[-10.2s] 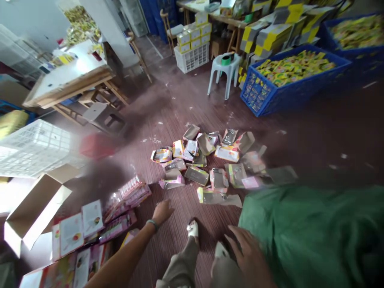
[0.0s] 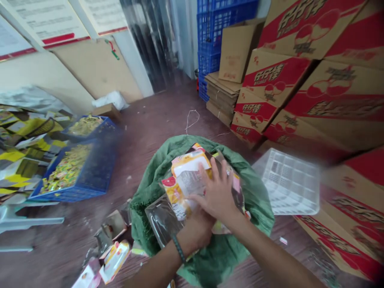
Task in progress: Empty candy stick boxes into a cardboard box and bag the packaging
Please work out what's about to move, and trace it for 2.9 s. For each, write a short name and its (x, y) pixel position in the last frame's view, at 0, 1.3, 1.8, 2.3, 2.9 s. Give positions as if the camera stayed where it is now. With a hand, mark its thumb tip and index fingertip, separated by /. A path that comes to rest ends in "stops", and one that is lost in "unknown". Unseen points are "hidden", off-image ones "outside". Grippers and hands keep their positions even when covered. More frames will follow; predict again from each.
green woven sack: (201, 208) (200, 189) (232, 171) stops
pink and yellow candy box: (192, 178) hidden (107, 230) hidden hidden
purple candy box: hidden hidden (94, 256) (144, 227) outside
left hand: (213, 227)/(221, 215) (103, 179)/(101, 187) (73, 242)/(78, 240) outside outside

